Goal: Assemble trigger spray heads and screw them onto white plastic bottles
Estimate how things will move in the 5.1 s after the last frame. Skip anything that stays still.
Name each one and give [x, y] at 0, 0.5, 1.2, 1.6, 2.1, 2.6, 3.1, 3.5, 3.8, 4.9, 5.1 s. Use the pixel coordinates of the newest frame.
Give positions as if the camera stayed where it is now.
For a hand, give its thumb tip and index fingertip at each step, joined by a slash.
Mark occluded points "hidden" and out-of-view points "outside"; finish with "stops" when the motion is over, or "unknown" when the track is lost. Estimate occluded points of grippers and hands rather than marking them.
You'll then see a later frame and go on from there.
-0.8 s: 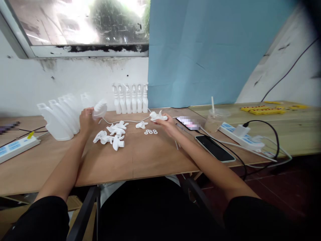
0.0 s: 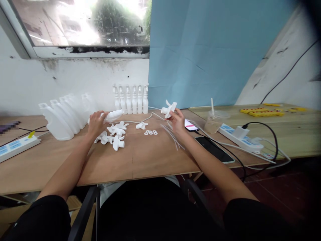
white trigger spray head with dip tube: [169, 109] [169, 109] [169, 88] [152, 101] [152, 102] [152, 102] [152, 103] [152, 102] [154, 103] [111, 72] [104, 83]
white plastic bottle: [104, 118] [104, 118] [146, 116] [150, 132] [149, 133] [148, 133] [148, 133] [149, 134] [153, 135] [121, 100] [111, 106]
left hand: [107, 121]/[109, 113] [107, 122]/[109, 114] [148, 126]/[146, 110] [147, 119]/[144, 109] [147, 100]/[147, 99] [147, 100]/[146, 101] [147, 100]/[145, 102] [148, 100]/[146, 101] [138, 89]/[141, 91] [121, 105]/[118, 105] [113, 108]/[108, 109]
right hand: [170, 112]/[170, 110] [171, 112]/[172, 111] [175, 91]/[165, 90] [158, 96]/[147, 105] [150, 109]/[148, 106] [147, 110]/[150, 102] [151, 108]/[147, 109] [148, 109]/[146, 108] [149, 114]/[144, 112] [162, 117]/[162, 111] [161, 121]/[160, 116]

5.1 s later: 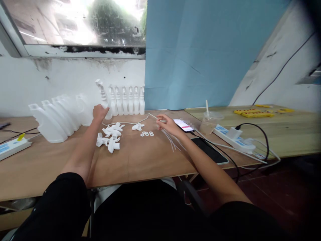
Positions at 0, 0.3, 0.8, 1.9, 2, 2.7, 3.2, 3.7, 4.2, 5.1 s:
white trigger spray head with dip tube: [99, 84] [101, 90] [102, 89] [105, 91] stops
white trigger spray head: [118, 126] [118, 126] [118, 126] [118, 126] [118, 126] [118, 126] [125, 127] [138, 129] [146, 144] [145, 145]
small white ring washer: [151, 135] [151, 135] [151, 135] [151, 135] [151, 135] [151, 135] [152, 136] [152, 137] [149, 130] [144, 142]
left hand: [109, 109]/[104, 110] [108, 113]/[103, 113] [110, 115]/[98, 109] [114, 120]/[112, 119] [115, 120]/[112, 120] [122, 129]/[121, 125] [127, 128]/[128, 126] [140, 130]/[139, 127] [145, 147]/[143, 141] [145, 147]/[143, 142]
right hand: [157, 122]/[157, 118] [155, 127]/[153, 121] [155, 128]/[153, 121] [153, 136]/[150, 136] [153, 138]/[150, 137] [153, 140]/[152, 140] [154, 138]/[154, 139] [153, 137]/[152, 137] [151, 129]/[151, 130] [145, 143]/[146, 142]

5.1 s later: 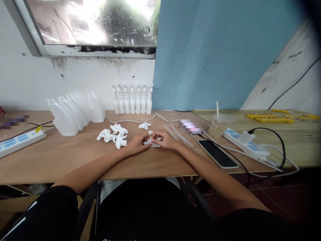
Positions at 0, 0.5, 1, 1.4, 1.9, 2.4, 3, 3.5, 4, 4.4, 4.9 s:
white plastic bottle: [96, 108] [96, 108] [96, 108] [96, 108] [96, 108] [96, 108] [96, 108] [96, 108] [96, 108] [98, 110] [104, 108]
white trigger spray head: [152, 143] [153, 143] [152, 141] [152, 142] [152, 143] [152, 143] [152, 143] [151, 143] [154, 129] [155, 131] [163, 123]
thin translucent dip tube: hidden hidden hidden [173, 131] [172, 113] [165, 109] [155, 112] [157, 114] [165, 99] [156, 104] [159, 95]
left hand: [152, 145]/[150, 140] [150, 146]/[151, 142] [149, 145]/[151, 138] [149, 147]/[151, 141] [151, 148]/[153, 138] [151, 148]/[154, 141] [151, 148]/[152, 142] [152, 147]/[150, 142] [127, 109]/[123, 102] [104, 105]/[97, 98] [122, 108]/[116, 94]
right hand: [151, 141]/[153, 140] [150, 141]/[152, 141] [165, 127]/[164, 127] [173, 132]/[170, 130] [176, 115]/[175, 111] [157, 125]/[156, 128] [149, 136]/[151, 137] [149, 137]/[149, 137] [156, 128]/[158, 128] [156, 132]/[158, 125] [164, 122]/[165, 118]

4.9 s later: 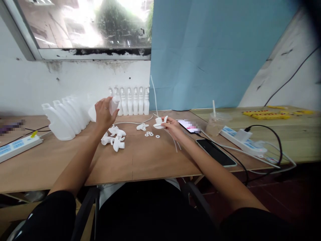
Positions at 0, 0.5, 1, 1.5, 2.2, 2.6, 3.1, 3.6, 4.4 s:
white plastic bottle: [100, 110] [97, 114] [96, 114] [121, 120] [150, 133] [149, 130] [147, 132] stops
white trigger spray head: [160, 123] [165, 124] [164, 126] [162, 108] [151, 101] [152, 100] [149, 100] [151, 102] [151, 103]
thin translucent dip tube: [155, 96] [149, 118] [146, 120] hidden hidden hidden hidden hidden hidden
left hand: [118, 110]/[112, 96] [116, 117]/[121, 109] [116, 118]/[121, 110] [143, 123]/[148, 111] [154, 120]/[146, 108] [146, 94]/[146, 94] [145, 100]/[142, 100] [145, 100]/[145, 100] [145, 100]/[146, 101]
right hand: [161, 123]/[162, 118] [165, 126]/[161, 120] [165, 128]/[160, 123] [160, 109]/[166, 94] [146, 98]/[146, 95] [147, 99]/[147, 99] [146, 109]/[148, 106] [150, 106]/[150, 103] [151, 107]/[146, 110]

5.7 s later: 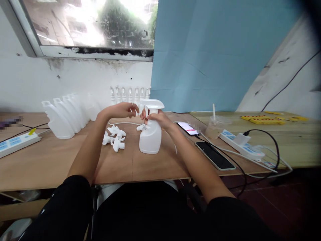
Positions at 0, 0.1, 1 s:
white plastic bottle: [150, 136] [150, 136] [139, 107]
white trigger spray head: [152, 105] [152, 105] [141, 89]
left hand: [134, 116]/[139, 115] [134, 130]/[142, 127] [142, 110]/[137, 106]
right hand: [146, 118]/[144, 116] [147, 119]/[145, 116] [167, 135]/[164, 131]

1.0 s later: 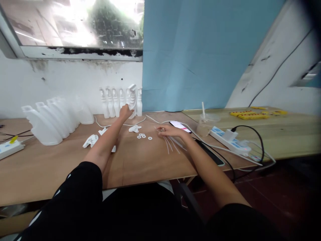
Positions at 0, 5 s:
white plastic bottle: [131, 108] [137, 112]
white trigger spray head: [132, 90] [137, 96]
left hand: [134, 110]/[129, 107] [205, 177]/[216, 175]

